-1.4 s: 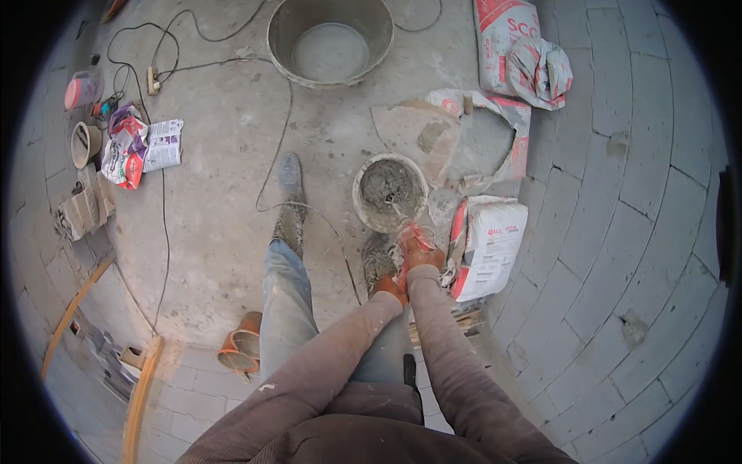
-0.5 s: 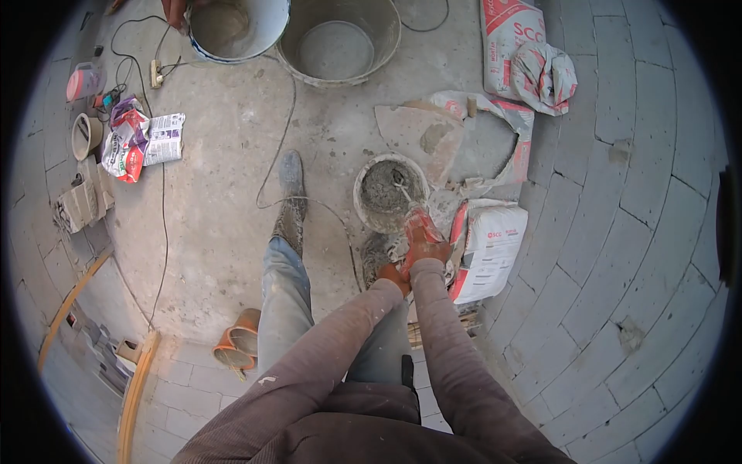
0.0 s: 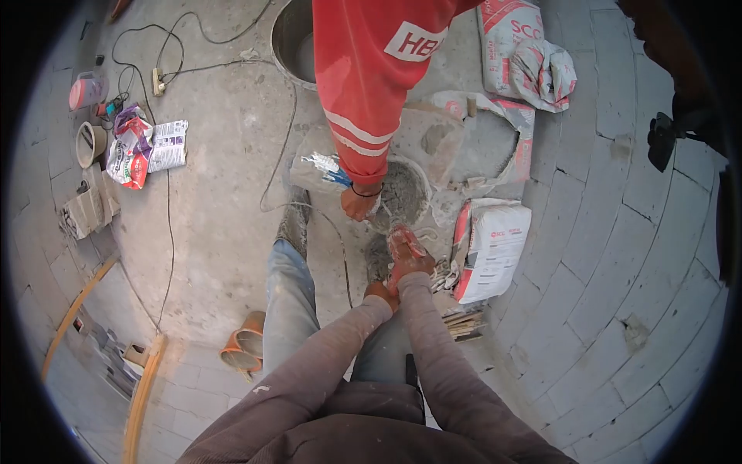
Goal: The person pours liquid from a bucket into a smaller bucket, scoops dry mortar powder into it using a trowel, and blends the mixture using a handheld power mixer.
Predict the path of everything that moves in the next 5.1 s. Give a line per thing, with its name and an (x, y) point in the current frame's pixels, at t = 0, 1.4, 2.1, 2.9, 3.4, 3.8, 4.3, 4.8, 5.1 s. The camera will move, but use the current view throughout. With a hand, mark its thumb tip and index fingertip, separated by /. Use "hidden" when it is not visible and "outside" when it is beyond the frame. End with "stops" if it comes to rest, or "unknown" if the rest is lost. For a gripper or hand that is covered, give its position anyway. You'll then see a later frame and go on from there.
red handheld power mixer: (403, 244) (404, 235) (424, 235) (415, 223) (401, 233) (410, 226) (403, 225) (402, 238) (410, 217)
left hand: (401, 292)/(385, 282) (406, 289)/(387, 277) (419, 284)/(402, 271) (412, 279)/(395, 265) (406, 288)/(387, 277) (413, 279)/(391, 270) (411, 281)/(394, 271) (410, 293)/(393, 282) (420, 273)/(403, 263)
right hand: (400, 238)/(402, 236) (403, 239)/(411, 243) (419, 233)/(431, 242) (413, 224)/(422, 231) (399, 235)/(413, 240) (404, 225)/(415, 231) (399, 232)/(412, 234) (399, 244)/(411, 246) (407, 222)/(419, 224)

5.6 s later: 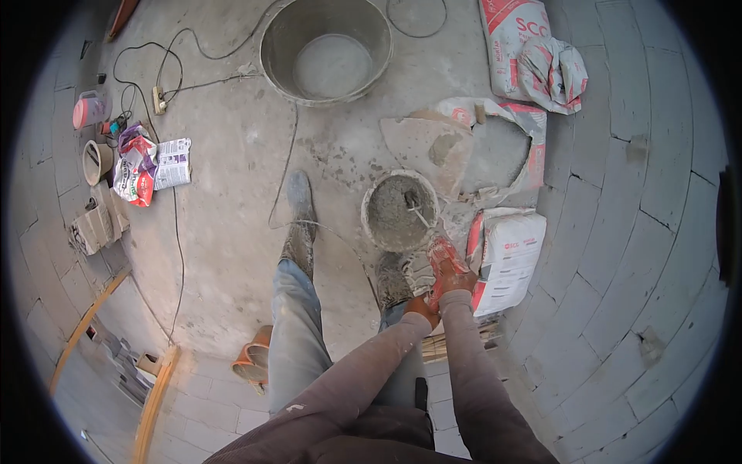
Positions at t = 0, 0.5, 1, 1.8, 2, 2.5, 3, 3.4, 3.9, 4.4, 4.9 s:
red handheld power mixer: (443, 254) (402, 255) (431, 253) (426, 247) (425, 259) (411, 254) (417, 265) (403, 262) (444, 254) (439, 289) (393, 255)
left hand: (437, 310)/(425, 291) (413, 311)/(396, 301) (429, 307)/(411, 294) (418, 308)/(403, 292) (422, 314)/(404, 297) (406, 310)/(395, 295) (414, 320)/(401, 307) (402, 318)/(392, 306) (433, 314)/(421, 293) (426, 342)/(420, 323) (405, 317)/(402, 306)
right hand: (442, 258)/(451, 258) (398, 263)/(410, 262) (426, 255)/(435, 257) (422, 256)/(431, 255) (418, 263)/(429, 265) (411, 262)/(422, 263) (414, 272)/(425, 270) (399, 274)/(411, 270) (446, 264)/(454, 264) (442, 298)/(451, 301) (382, 271)/(400, 265)

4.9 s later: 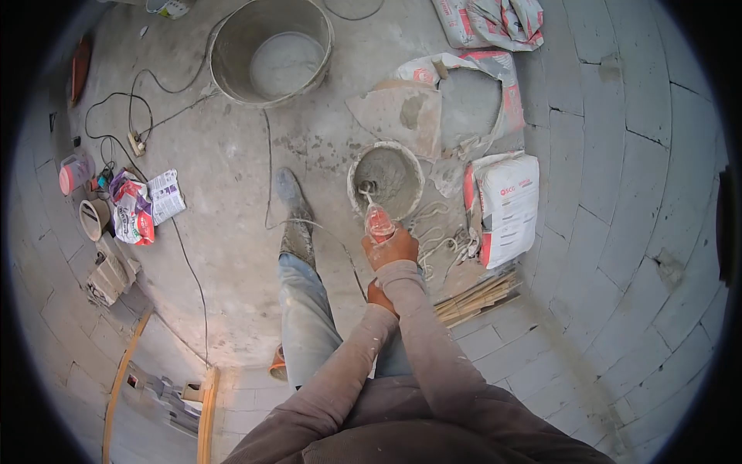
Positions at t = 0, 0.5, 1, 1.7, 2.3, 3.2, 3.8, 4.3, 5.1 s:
red handheld power mixer: (379, 224) (430, 167) (406, 235) (407, 227) (406, 225) (419, 238) (427, 220) (415, 212) (409, 232)
left hand: (406, 281)/(402, 271) (468, 208)/(450, 215) (412, 288)/(403, 284) (423, 273)/(405, 268) (422, 275)/(406, 270) (430, 289)/(411, 282) (436, 274)/(416, 267) (429, 273)/(415, 264) (427, 285)/(413, 275)
right hand: (369, 240)/(386, 231) (431, 167)/(454, 166) (403, 245)/(412, 238) (403, 233)/(415, 230) (398, 232)/(410, 227) (415, 246)/(423, 241) (419, 226)/(429, 222) (408, 224)/(416, 219) (399, 242)/(411, 232)

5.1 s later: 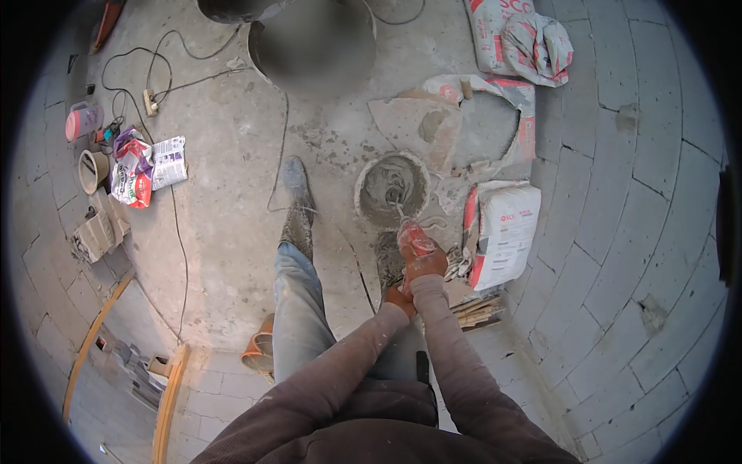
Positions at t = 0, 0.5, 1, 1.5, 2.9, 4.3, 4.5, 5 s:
red handheld power mixer: (414, 240) (414, 230) (409, 233) (412, 225) (432, 212) (409, 254) (396, 235) (435, 231)
left hand: (422, 295)/(409, 283) (419, 284)/(411, 275) (415, 291)/(401, 279) (422, 281)/(405, 270) (439, 269)/(422, 259) (419, 307)/(410, 297) (408, 294)/(401, 285) (432, 288)/(417, 275)
right hand: (407, 249)/(419, 240) (408, 238)/(417, 235) (405, 241)/(415, 238) (407, 230)/(419, 231) (427, 218)/(444, 221) (402, 261)/(414, 258) (391, 246)/(403, 240) (428, 236)/(439, 229)

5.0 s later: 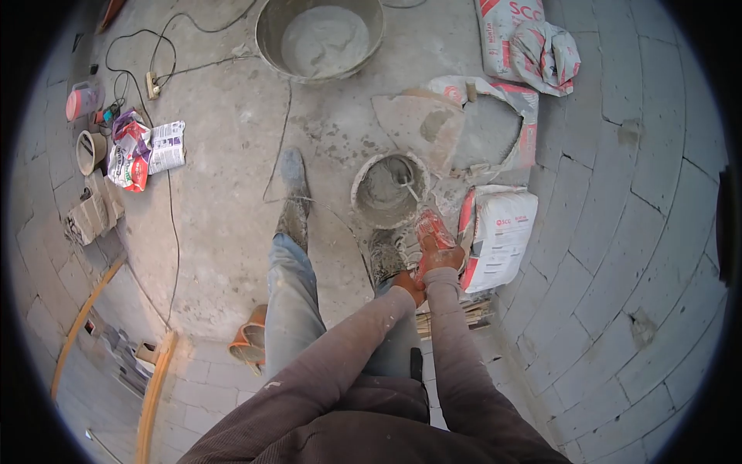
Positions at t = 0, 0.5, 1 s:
red handheld power mixer: (432, 231) (409, 220) (421, 247)
left hand: (426, 287)/(411, 273) (415, 282)/(399, 271) (412, 301)/(396, 289)
right hand: (425, 235)/(436, 229) (404, 230)/(415, 228) (415, 250)/(426, 248)

